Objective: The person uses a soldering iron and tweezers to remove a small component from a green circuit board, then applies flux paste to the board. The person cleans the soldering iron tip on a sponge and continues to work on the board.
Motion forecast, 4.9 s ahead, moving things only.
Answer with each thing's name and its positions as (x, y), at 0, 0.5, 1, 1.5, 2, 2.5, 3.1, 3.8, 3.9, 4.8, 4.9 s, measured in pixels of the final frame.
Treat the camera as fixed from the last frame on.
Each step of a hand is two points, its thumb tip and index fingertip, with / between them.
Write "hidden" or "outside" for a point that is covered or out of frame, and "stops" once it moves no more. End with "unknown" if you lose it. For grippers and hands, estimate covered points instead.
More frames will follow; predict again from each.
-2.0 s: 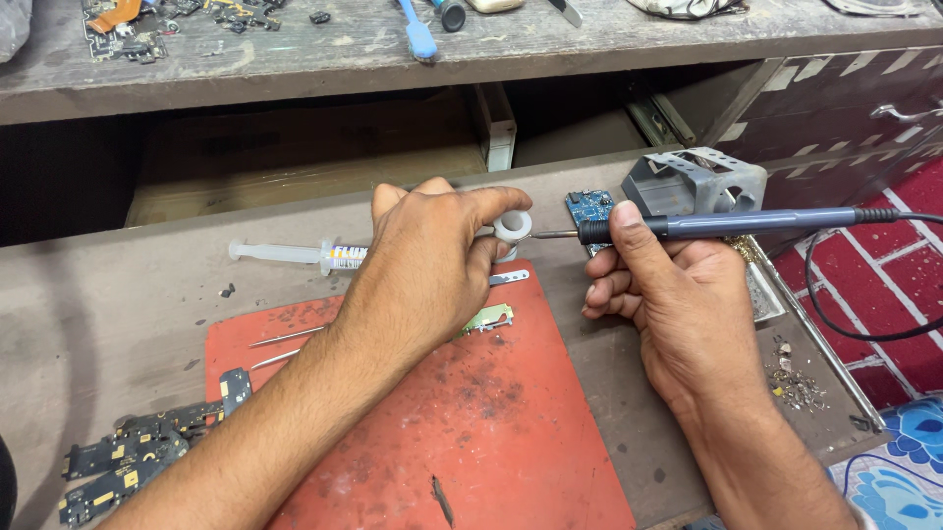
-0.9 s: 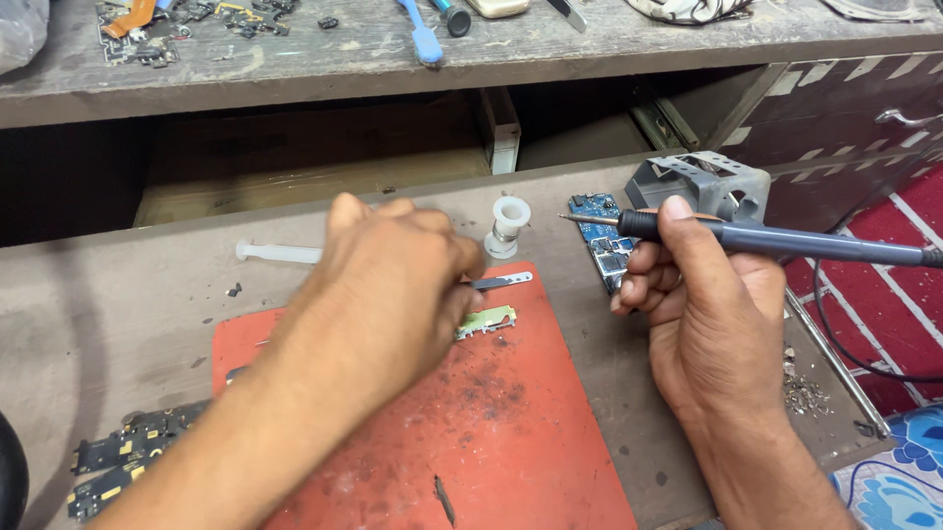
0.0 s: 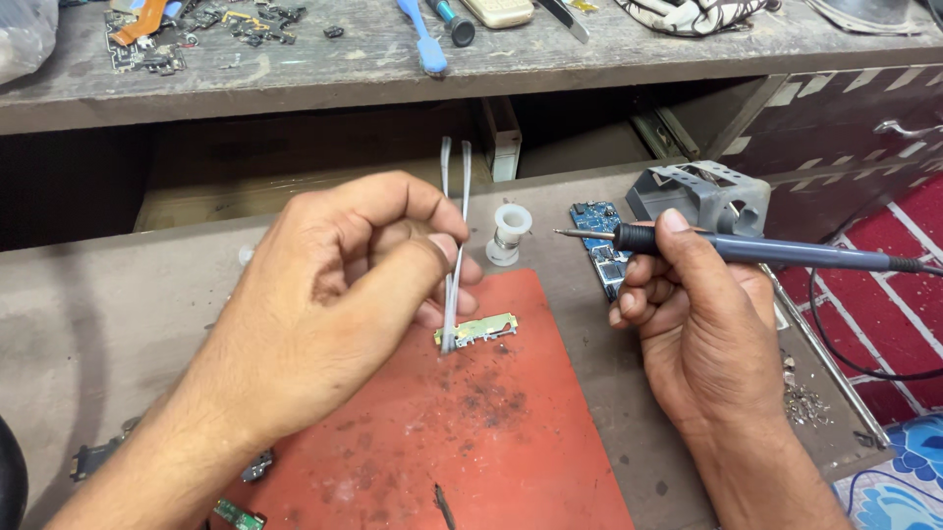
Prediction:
blue-grey soldering iron: (740, 249) (718, 245) (706, 278) (704, 293) (708, 315) (715, 321) (721, 305) (714, 297) (714, 293) (718, 284) (717, 284)
black and silver tweezers: (457, 243) (481, 241) (508, 270) (503, 268) (496, 264) (500, 265) (453, 228) (458, 208) (466, 214) (484, 226) (484, 226)
white solder wire spool: (508, 234) (508, 234) (508, 234) (508, 234) (508, 234) (508, 234) (508, 234) (508, 234) (508, 234) (519, 250) (519, 250)
left hand: (441, 241)/(462, 249) (475, 264)/(493, 258) (500, 286)/(524, 299) (497, 280)/(511, 306) (487, 275)/(510, 297) (493, 282)/(512, 309) (449, 240)/(476, 258) (484, 232)/(483, 186) (506, 236)/(502, 180) (515, 238)/(519, 200) (516, 237)/(521, 198)
right hand: (679, 220)/(655, 242) (682, 219)/(659, 240) (675, 244)/(651, 251) (665, 257)/(642, 262) (630, 284)/(622, 249) (649, 285)/(634, 256) (668, 276)/(646, 245) (610, 267)/(609, 237) (622, 266)/(611, 237) (645, 263)/(627, 253) (644, 264)/(627, 254)

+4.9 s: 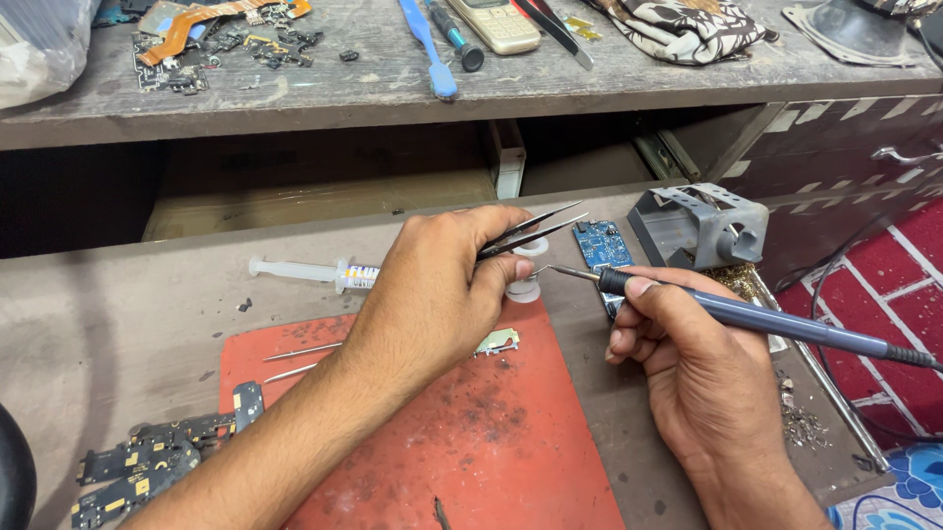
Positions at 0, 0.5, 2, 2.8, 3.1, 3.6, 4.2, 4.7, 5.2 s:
blue-grey soldering iron: (718, 308) (717, 309) (706, 324) (703, 331) (692, 350) (673, 374) (673, 399) stops
black and silver tweezers: (494, 246) (493, 246) (396, 334) (412, 294) (408, 269) (440, 285) (436, 283) stops
white solder wire spool: (526, 269) (525, 270) (507, 258) stops
left hand: (524, 258)/(529, 221) (522, 260)/(527, 220) (362, 369)/(392, 318) (415, 351)/(394, 329) (425, 322)/(419, 306) (469, 326)/(462, 319) (466, 324)/(460, 312) stops
right hand: (647, 286)/(630, 276) (650, 286)/(630, 277) (636, 306)/(613, 277) (619, 311)/(604, 283) (580, 336)/(577, 306) (552, 370)/(547, 348) (549, 386)/(545, 356) stops

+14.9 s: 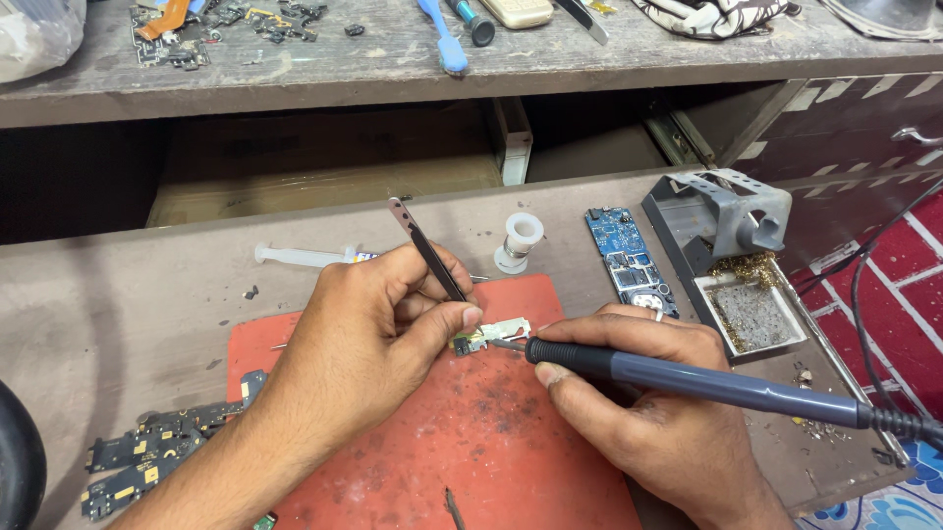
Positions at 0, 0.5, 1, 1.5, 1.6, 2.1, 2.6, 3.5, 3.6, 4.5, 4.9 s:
blue-grey soldering iron: (673, 377) (672, 377) (676, 380) (677, 380) (677, 381) (680, 382) (693, 376) stops

